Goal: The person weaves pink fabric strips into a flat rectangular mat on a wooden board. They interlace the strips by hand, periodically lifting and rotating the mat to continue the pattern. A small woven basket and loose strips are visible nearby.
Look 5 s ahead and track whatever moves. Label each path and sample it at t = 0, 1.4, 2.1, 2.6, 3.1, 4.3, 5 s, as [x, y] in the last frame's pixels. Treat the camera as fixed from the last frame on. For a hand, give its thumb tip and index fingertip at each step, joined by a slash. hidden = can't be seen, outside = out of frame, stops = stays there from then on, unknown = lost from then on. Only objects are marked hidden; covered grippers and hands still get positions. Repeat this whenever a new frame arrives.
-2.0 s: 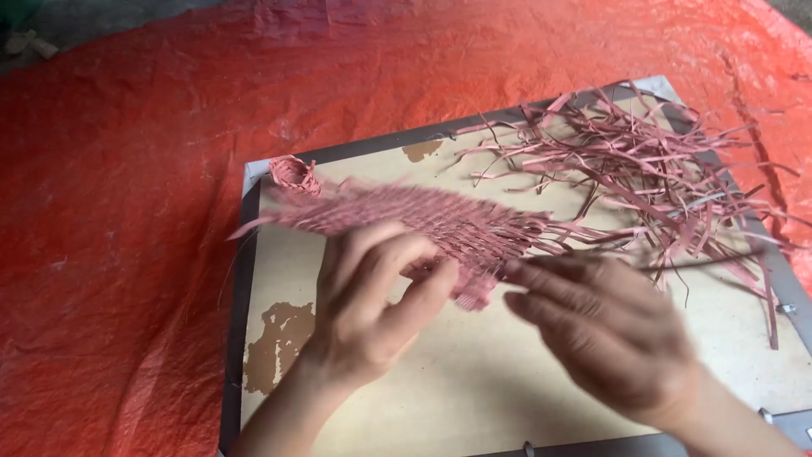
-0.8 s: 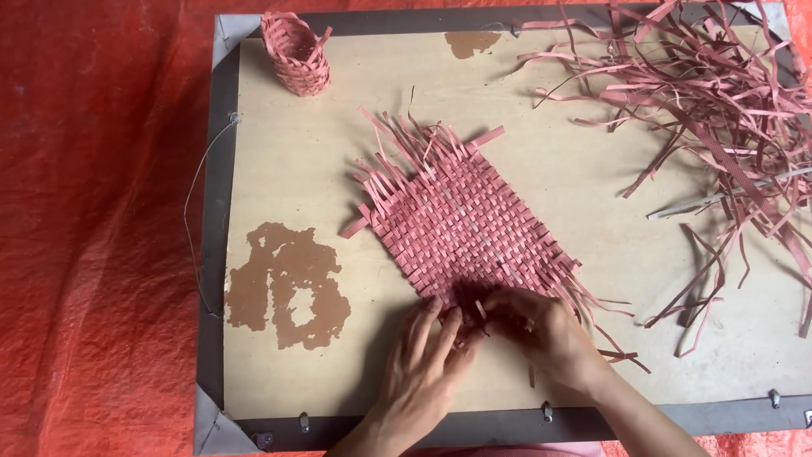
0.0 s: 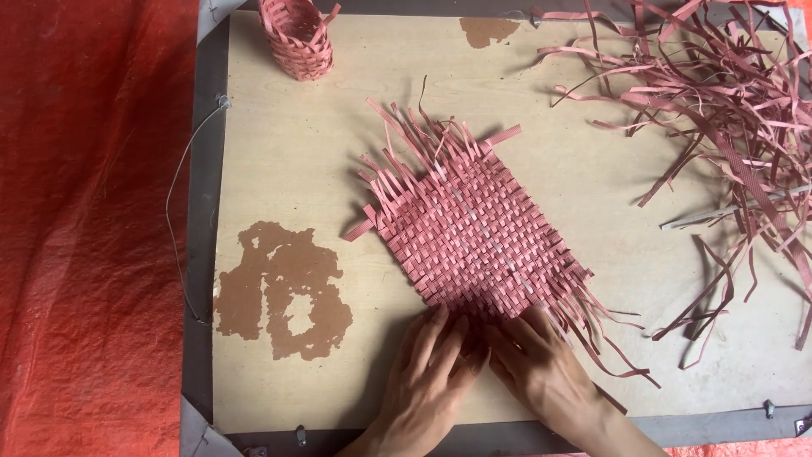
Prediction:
right hand: [484, 349]/[485, 329] [490, 331]/[490, 329] [489, 318]/[488, 320] [482, 318]/[495, 335] [483, 329]/[487, 327] stops

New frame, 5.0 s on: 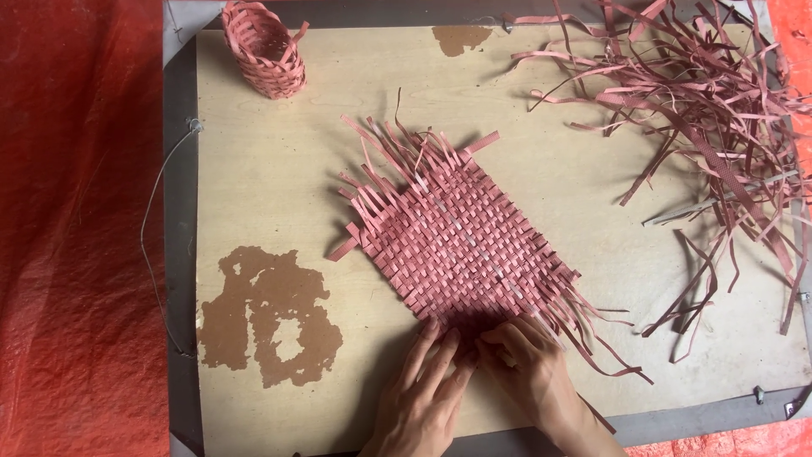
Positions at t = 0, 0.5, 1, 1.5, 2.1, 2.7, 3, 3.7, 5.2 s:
pink woven mat: [461, 246] [460, 245] [460, 244] [462, 245] [465, 253] [464, 251] [468, 252] [474, 259] [468, 254]
left hand: [465, 380]/[471, 361] [468, 380]/[472, 363] [463, 374]/[472, 356] [465, 375]/[475, 356] [437, 343]/[457, 318] [454, 311]/[455, 311] [434, 305]/[450, 301] [440, 336]/[459, 335] [483, 383]/[493, 344]
right hand: [480, 342]/[490, 347] [483, 338]/[500, 354] [480, 335]/[501, 356] [489, 346]/[478, 335] [507, 328]/[492, 318] [492, 339]/[489, 334] [491, 339]/[473, 307] [561, 378]/[545, 334] [515, 307]/[514, 334]

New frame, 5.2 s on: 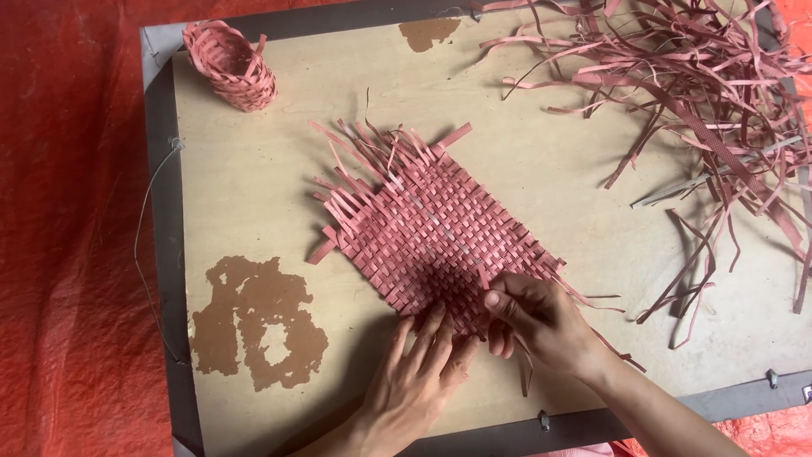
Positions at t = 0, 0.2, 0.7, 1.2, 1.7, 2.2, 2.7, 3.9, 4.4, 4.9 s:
pink woven mat: [441, 248] [442, 249] [441, 245] [440, 245] [441, 244] [441, 243] [441, 244] [477, 260] [470, 288] [454, 292]
left hand: [467, 376]/[473, 336] [469, 373]/[477, 333] [469, 373]/[473, 335] [466, 370]/[469, 339] [467, 370]/[464, 342] [467, 367]/[466, 342] [470, 373]/[463, 337] [489, 352]/[455, 341] [487, 379]/[432, 337] [475, 378]/[432, 347]
right hand: [485, 298]/[488, 326] [481, 299]/[472, 314] [494, 324]/[488, 319] [484, 338]/[473, 316] [477, 335]/[472, 324] [479, 331]/[470, 306] [491, 329]/[475, 324] [528, 369]/[523, 358] [510, 387]/[514, 370] [510, 397]/[498, 382]

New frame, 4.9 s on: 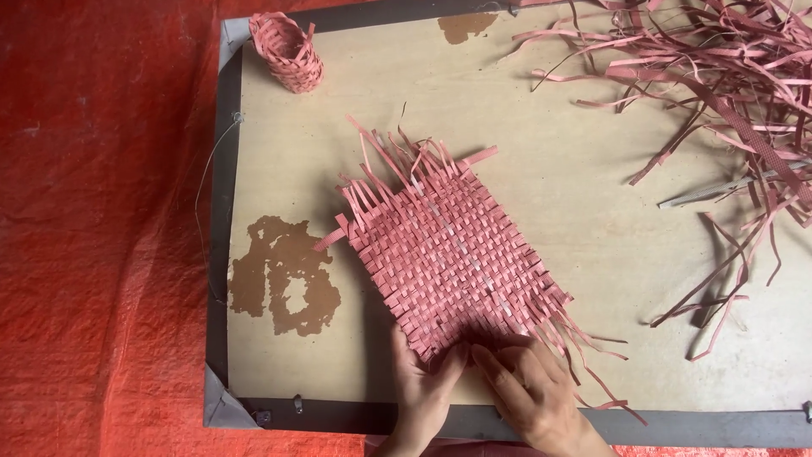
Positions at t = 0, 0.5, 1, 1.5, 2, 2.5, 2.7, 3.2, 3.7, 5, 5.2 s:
pink woven mat: [453, 263] [441, 261] [440, 263] [437, 262] [439, 261] [439, 260] [439, 258] [441, 256] [428, 254] [439, 258] [423, 253]
left hand: [464, 346]/[428, 313] [458, 348]/[423, 310] [463, 350]/[430, 318] [464, 345]/[457, 332] [451, 348]/[440, 335] [452, 348]/[438, 323] [448, 345]/[440, 324] [450, 345]/[438, 318] [448, 346]/[438, 330] [458, 348]/[445, 328] [460, 342]/[452, 326]
right hand: [490, 363]/[479, 346] [486, 366]/[469, 345] [482, 371]/[467, 349] [476, 357]/[474, 339] [476, 358]/[465, 336] [470, 356]/[459, 335] [468, 349]/[459, 331] [472, 336]/[467, 333] [465, 333]/[463, 327] [485, 349]/[483, 331] [481, 366]/[468, 347]

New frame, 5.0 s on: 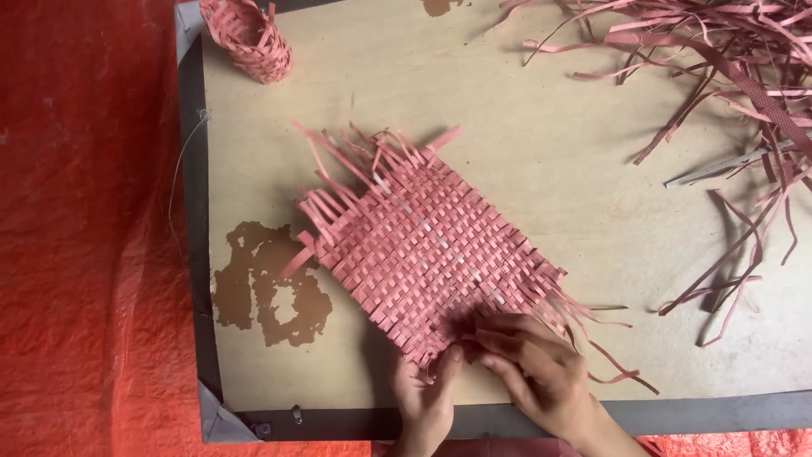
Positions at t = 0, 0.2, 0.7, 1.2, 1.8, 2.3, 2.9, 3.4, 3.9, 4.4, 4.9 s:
pink woven mat: [431, 260] [414, 257] [402, 275] [372, 307] [362, 326] [369, 341] [375, 308] [389, 298] [428, 288] [437, 289] [439, 288]
left hand: [457, 353]/[443, 331] [459, 346]/[450, 330] [425, 360]/[429, 340] [435, 362]/[428, 350] [443, 360]/[402, 330] [448, 363]/[417, 328] [439, 350]/[447, 359] [451, 355]/[446, 332] [468, 350]/[447, 319] [465, 350]/[443, 325] [465, 352]/[436, 318]
right hand: [485, 363]/[482, 342] [482, 382]/[467, 359] [483, 351]/[476, 352] [473, 341]/[473, 344] [471, 343]/[473, 349] [474, 341]/[479, 349] [490, 329]/[485, 333] [499, 334]/[497, 332] [477, 350]/[445, 330] [463, 324]/[432, 359] [433, 341]/[426, 336]

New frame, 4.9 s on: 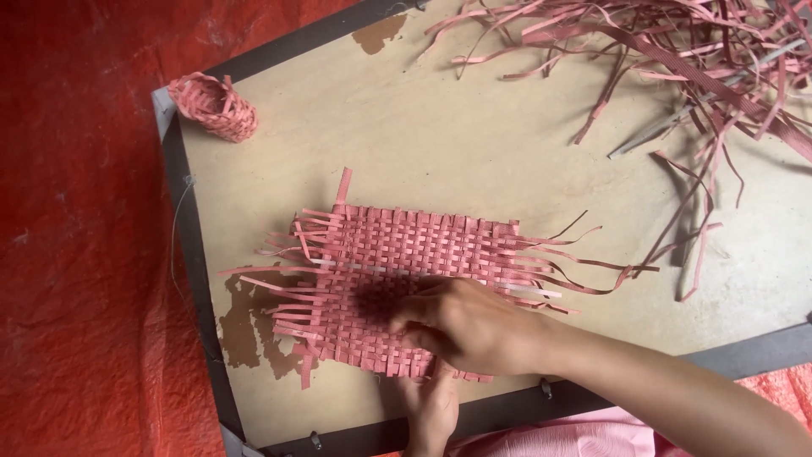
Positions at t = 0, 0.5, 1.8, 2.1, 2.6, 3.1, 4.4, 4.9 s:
pink woven mat: [412, 292] [408, 297] [400, 325] [391, 326] [392, 326] [400, 324] [386, 305] [378, 302]
left hand: [453, 349]/[424, 323] [463, 350]/[447, 332] [447, 363]/[411, 335] [446, 366]/[427, 336] [451, 367]/[449, 353] [448, 364]/[420, 334] [437, 354]/[433, 340] [430, 352]/[424, 325]
right hand: [403, 338]/[397, 335] [463, 349]/[464, 355] [453, 337]/[458, 349] [451, 337]/[458, 350] [459, 334]/[462, 340] [458, 337]/[467, 345] [456, 333]/[459, 338] [450, 330]/[457, 333]

